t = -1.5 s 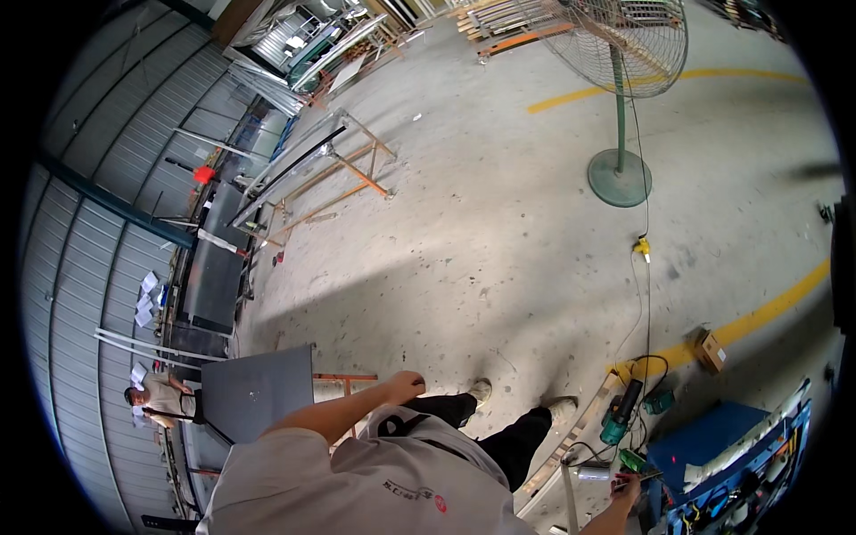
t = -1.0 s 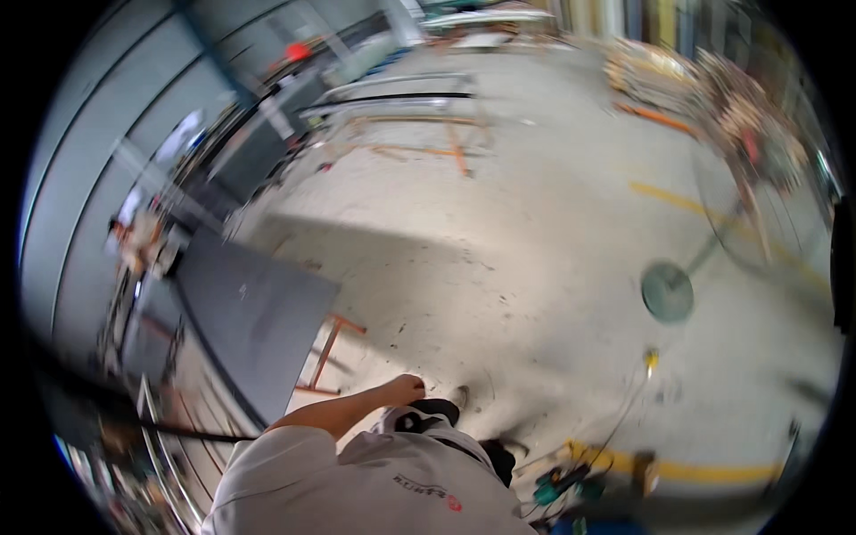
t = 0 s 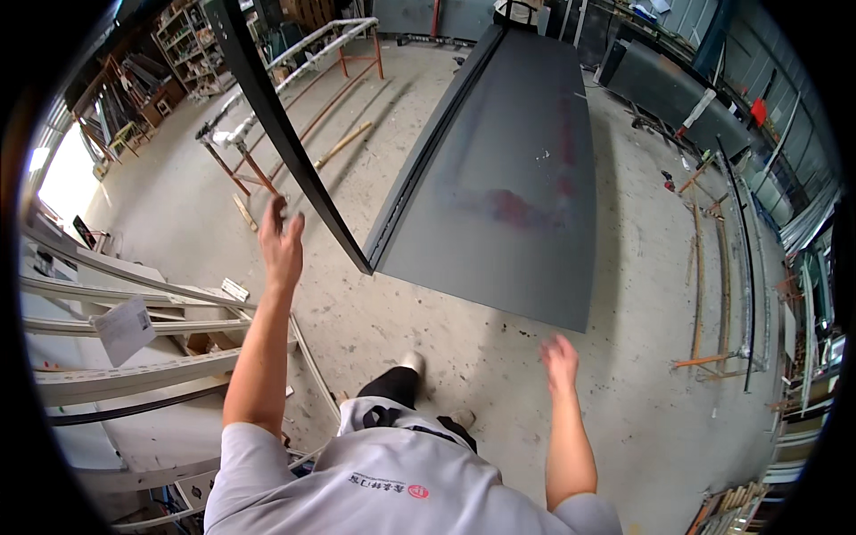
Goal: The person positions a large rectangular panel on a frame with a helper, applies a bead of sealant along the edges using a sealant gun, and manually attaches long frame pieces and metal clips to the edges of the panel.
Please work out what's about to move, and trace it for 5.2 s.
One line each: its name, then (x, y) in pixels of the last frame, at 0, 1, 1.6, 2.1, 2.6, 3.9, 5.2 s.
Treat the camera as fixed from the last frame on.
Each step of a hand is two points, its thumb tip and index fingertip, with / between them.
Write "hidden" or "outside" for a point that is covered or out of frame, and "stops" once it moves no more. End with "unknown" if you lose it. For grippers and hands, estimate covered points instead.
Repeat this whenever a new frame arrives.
black three-sided metal frame: (431, 140) (390, 108) (412, 103) (404, 104) (411, 100) (426, 111) (421, 127)
left hand: (297, 213)/(283, 196) (366, 253)/(370, 239) (395, 243)/(409, 252) (362, 218)/(372, 227) (353, 207)/(357, 217) (356, 244)/(361, 253) (355, 251)/(361, 258)
right hand: (550, 345)/(552, 335) (405, 172)/(436, 150) (479, 87)/(520, 75) (606, 250)/(602, 254) (550, 286)/(543, 289) (544, 330)/(539, 332) (545, 333)/(542, 332)

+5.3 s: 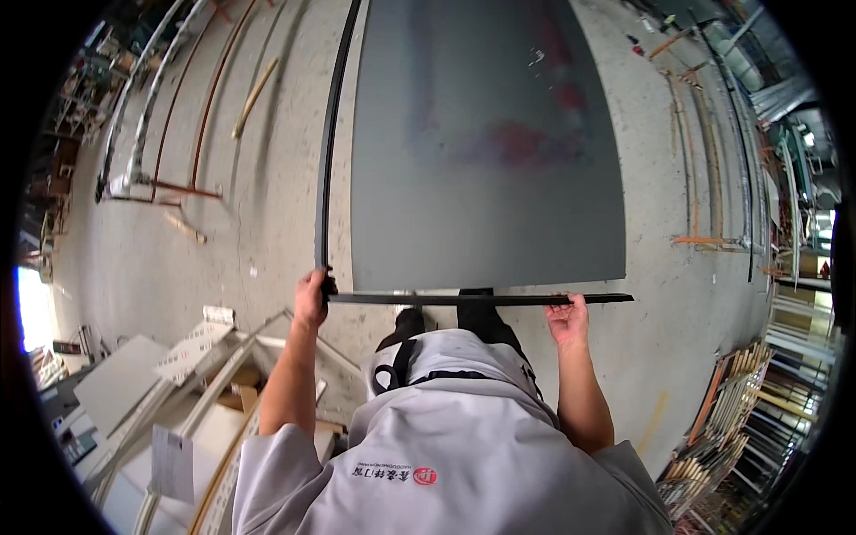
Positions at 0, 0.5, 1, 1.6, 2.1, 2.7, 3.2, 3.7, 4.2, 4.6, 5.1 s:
black three-sided metal frame: (334, 94) (324, 150) (323, 165) (327, 171) (345, 169) (367, 120) (464, 33) (391, 12) outside (675, 6) (675, 6)
left hand: (321, 268)/(330, 269) (314, 275)/(322, 277) (317, 275)/(324, 277) (325, 276)/(331, 277) (350, 276)/(358, 278) (346, 293)/(346, 282) (296, 160)/(286, 169) (319, 97)/(317, 118) (304, 107)/(304, 106) (408, 124)/(400, 135) (673, 252)/(663, 251)
right hand: (570, 294)/(566, 295) (556, 308)/(553, 306) (555, 306)/(553, 304) (564, 302)/(562, 300) (587, 289)/(582, 279) (580, 286)/(573, 282) (584, 283)/(576, 283) (579, 286)/(569, 283) (574, 289)/(564, 283) (567, 310)/(561, 322) (670, 329)/(664, 331)

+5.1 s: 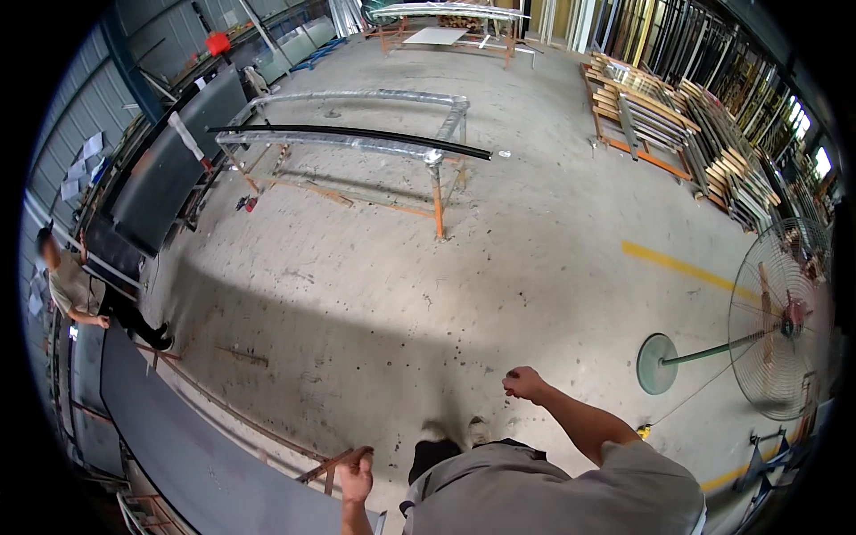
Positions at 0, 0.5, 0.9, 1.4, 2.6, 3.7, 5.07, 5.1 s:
long black frame bar: (354, 132) (354, 132) (342, 144) (341, 160) (289, 320) (207, 438) (207, 460) (208, 462)
left hand: (362, 453)/(366, 450) (434, 265)/(433, 276) (476, 195)/(474, 204) (489, 187)/(488, 198) (419, 425)/(420, 409) (424, 529)/(428, 529) (428, 528)/(431, 523) (429, 529)/(432, 524)
right hand: (504, 382)/(507, 387) (488, 240)/(489, 242) (467, 155)/(475, 146) (468, 182)/(471, 185) (364, 388)/(371, 391) (367, 515)/(381, 509) (359, 522)/(369, 520) (360, 525)/(369, 523)

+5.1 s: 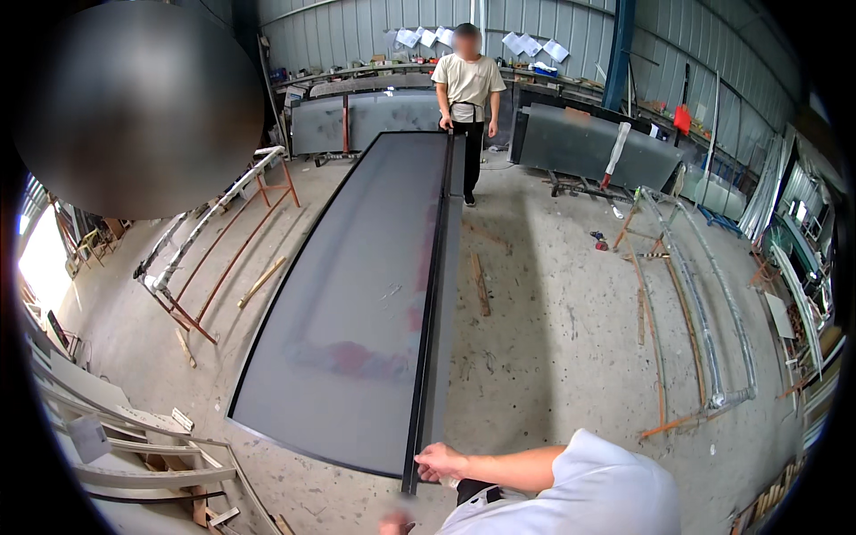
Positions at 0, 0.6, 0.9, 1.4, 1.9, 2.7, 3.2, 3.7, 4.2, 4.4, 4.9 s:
long black frame bar: (432, 288) (472, 310) stops
left hand: (399, 510)/(402, 510) outside outside unknown
right hand: (415, 458)/(416, 465) outside outside outside outside outside outside outside outside outside outside

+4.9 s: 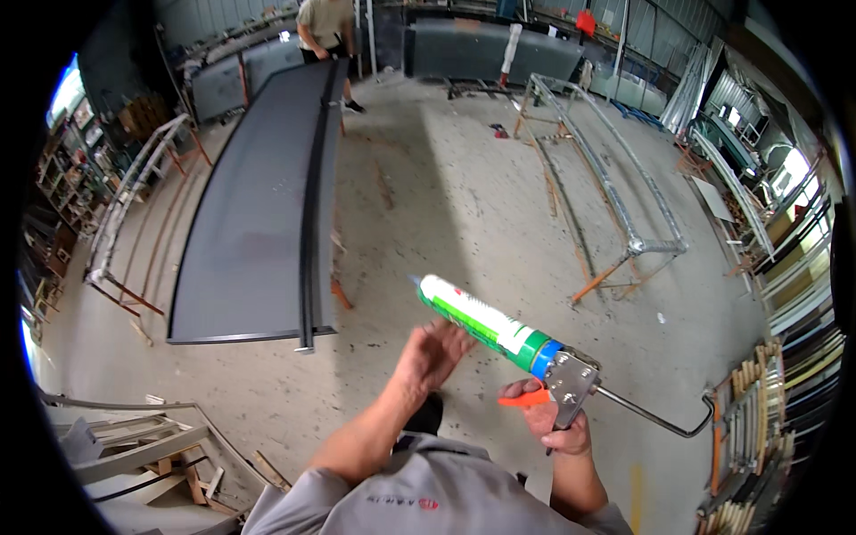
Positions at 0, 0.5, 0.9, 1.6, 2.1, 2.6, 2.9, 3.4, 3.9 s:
sealant gun with green and white cartridge: (528, 350) (493, 206) (436, 153) (310, 187) (296, 240) (292, 258) stops
left hand: (431, 325)/(463, 314) (450, 182)/(450, 179) (385, 156)/(387, 159) (292, 243)/(291, 242) (290, 296)/(282, 290) (295, 324)/(288, 318) (295, 328)/(289, 322) stops
right hand: (543, 439)/(536, 389) (523, 275)/(511, 242) (482, 172)/(457, 160) (342, 132)/(325, 165) (314, 191)/(306, 207) (308, 211)/(305, 207) (313, 210)/(309, 206) (298, 211)/(294, 222) (297, 206)/(292, 226)

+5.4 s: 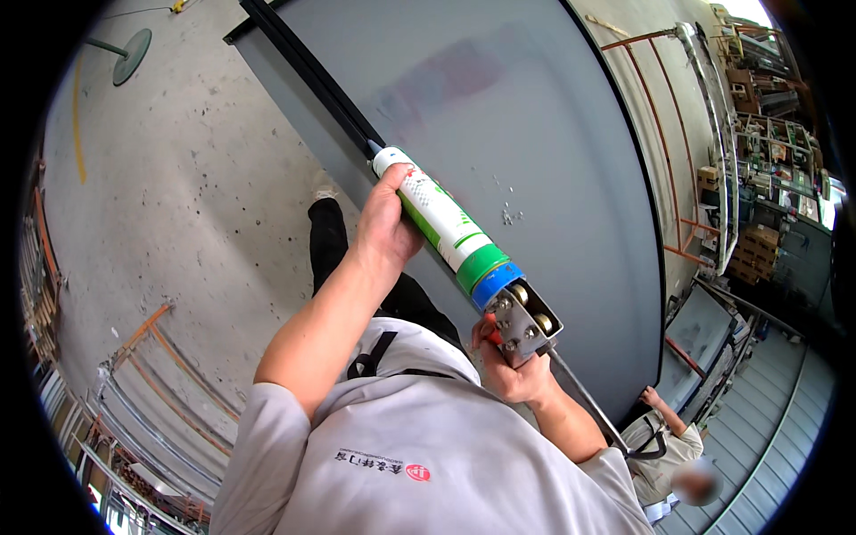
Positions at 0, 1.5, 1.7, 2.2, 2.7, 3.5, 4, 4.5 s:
sealant gun with green and white cartridge: (479, 263) (565, 390) (570, 399) (575, 417) (579, 424) (563, 460) (554, 456) (556, 450)
left hand: (403, 164)/(422, 173) (531, 336)/(532, 333) (540, 351)/(541, 347) (553, 373)/(555, 372) (551, 377)/(554, 379) (556, 406)/(550, 410) stops
right hand: (488, 346)/(484, 333) (560, 431)/(561, 429) (567, 438)/(568, 434) (569, 448)/(573, 447) (576, 475)/(579, 457) (554, 505)/(564, 476) (552, 475)/(559, 461) (553, 452)/(561, 448)

